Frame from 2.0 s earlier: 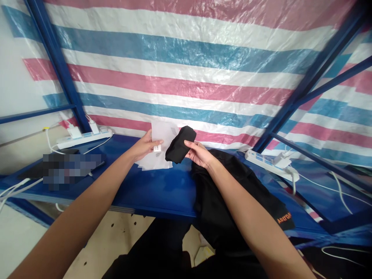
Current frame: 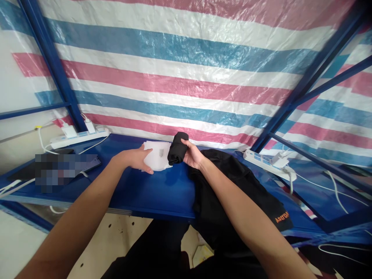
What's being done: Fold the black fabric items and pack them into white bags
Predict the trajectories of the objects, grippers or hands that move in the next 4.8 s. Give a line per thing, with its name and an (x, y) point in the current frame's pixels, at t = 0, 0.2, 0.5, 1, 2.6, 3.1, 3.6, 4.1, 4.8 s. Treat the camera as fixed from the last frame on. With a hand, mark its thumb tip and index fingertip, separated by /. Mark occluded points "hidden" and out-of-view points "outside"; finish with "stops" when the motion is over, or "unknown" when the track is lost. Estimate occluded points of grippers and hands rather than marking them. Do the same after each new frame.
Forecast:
black shorts with orange logo: (177, 148) (177, 149) (180, 142) (175, 146) (256, 187) (244, 190) stops
stack of white bags: hidden (155, 155) (155, 161) (155, 161) (155, 161) (155, 161) (154, 154) (159, 155) (171, 135)
right hand: (181, 140)/(178, 144) (181, 141)/(176, 145) (184, 136)/(177, 140) (181, 141)/(178, 140) (275, 140)/(265, 152) unknown

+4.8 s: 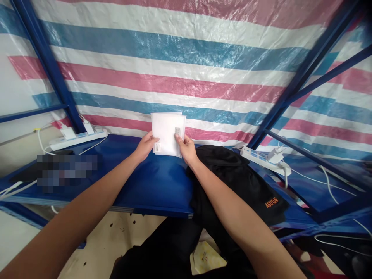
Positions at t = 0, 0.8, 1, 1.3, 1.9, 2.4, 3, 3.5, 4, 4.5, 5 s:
black shorts with orange logo: (237, 184) (237, 184) (237, 184) (237, 184) (237, 184) (237, 184) (237, 184) (237, 184) (231, 189) (160, 170) (160, 165)
stack of white bags: (168, 134) (166, 138) (162, 145) (159, 156) (160, 157) (160, 157) (140, 155) (124, 153) (122, 150) stops
left hand: (161, 139)/(162, 131) (159, 134)/(159, 133) (156, 138)/(156, 139) (153, 150)/(151, 143) (164, 154)/(166, 149) (168, 155)/(168, 148) (166, 151)/(160, 159) (146, 153)/(145, 154) (144, 150)/(147, 148) (153, 133)/(155, 138) (195, 181)/(196, 169)
right hand: (176, 134)/(173, 134) (176, 134)/(174, 141) (172, 137)/(174, 148) (168, 149)/(172, 156) (168, 152)/(172, 156) (176, 138)/(179, 148) (186, 134)/(187, 142) (185, 133)/(188, 139) (198, 164)/(194, 159) (165, 141)/(162, 136) (175, 148)/(177, 145)

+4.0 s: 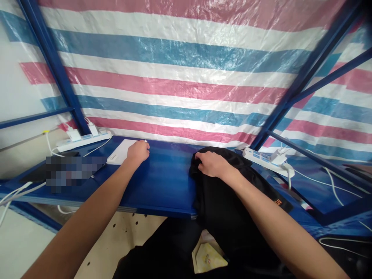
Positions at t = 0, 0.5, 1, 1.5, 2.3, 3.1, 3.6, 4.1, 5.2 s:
black shorts with orange logo: (234, 190) (165, 172) (163, 167) (183, 175) (173, 181) (165, 169) (163, 164) (167, 152) (166, 151)
left hand: (147, 151)/(150, 149) (156, 135)/(158, 140) (198, 182)/(198, 171) (189, 174)/(192, 170) (166, 215)/(185, 199) (164, 157)/(166, 153) (174, 175)/(173, 162) (164, 136)/(165, 143) (162, 147)/(166, 143)
right hand: (201, 165)/(196, 160) (168, 143)/(165, 137) (178, 150)/(179, 146) (184, 146)/(182, 141) (169, 146)/(165, 144) (177, 141)/(177, 138) (177, 141)/(177, 138) unknown

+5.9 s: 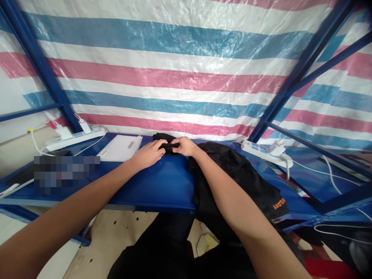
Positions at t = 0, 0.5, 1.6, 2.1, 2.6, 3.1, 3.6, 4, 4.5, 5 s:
black shorts with orange logo: (166, 143) (166, 142) (165, 143) (167, 148) (165, 147) (166, 147) (168, 151) (168, 150) stops
left hand: (161, 154)/(165, 153) (162, 152)/(164, 154) (160, 150)/(167, 145) (163, 149)/(165, 148) (157, 145)/(161, 147) (158, 149)/(164, 149) (164, 148)/(165, 152) (163, 147)/(163, 148) (166, 155)/(168, 151) (166, 152)/(168, 148)

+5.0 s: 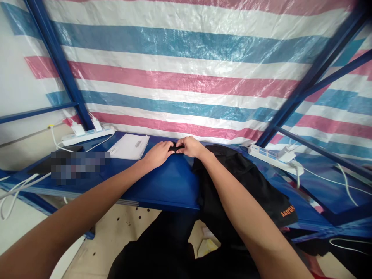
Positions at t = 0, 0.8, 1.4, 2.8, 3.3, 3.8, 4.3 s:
black shorts with orange logo: (175, 148) (173, 149) (176, 151) (174, 149) (173, 148) (170, 144) (194, 131)
left hand: (173, 152)/(174, 148) (173, 152)/(175, 151) (170, 155)/(174, 152) (171, 154)/(172, 147) (167, 149)/(170, 145) (163, 145)/(163, 141) (143, 144)/(138, 145)
right hand: (177, 152)/(175, 149) (176, 155)/(175, 148) (175, 154)/(176, 150) (176, 154)/(176, 146) (180, 152)/(178, 146) (177, 150)/(177, 144) (192, 141)/(196, 139)

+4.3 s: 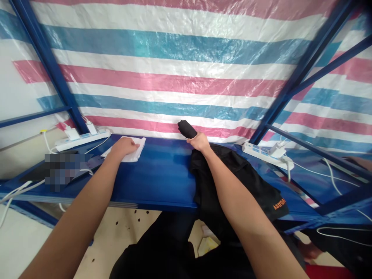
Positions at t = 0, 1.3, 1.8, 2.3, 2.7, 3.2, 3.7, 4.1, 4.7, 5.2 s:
black shorts with orange logo: (189, 132) (170, 143) (171, 143) (167, 146) (166, 147) (164, 143) (160, 144) hidden hidden hidden
translucent white bag: (130, 147) (154, 137) (163, 137) (162, 145) (162, 146) (160, 143) (158, 143) (160, 144) (169, 142) (170, 146)
left hand: (139, 146)/(133, 147) (163, 149)/(162, 131) (164, 150)/(169, 133) (168, 156)/(170, 136) (167, 155)/(170, 138) (165, 151)/(166, 137) (157, 137)/(160, 136) (157, 135)/(160, 135) (160, 139)/(158, 137) (164, 140)/(164, 141)
right hand: (187, 141)/(191, 139) (178, 149)/(179, 141) (176, 150)/(179, 147) (174, 145)/(171, 141) (168, 152)/(167, 142) (172, 145)/(168, 140) (166, 145)/(165, 141) (166, 147)/(167, 141) (179, 137)/(178, 129) (173, 139)/(172, 140)

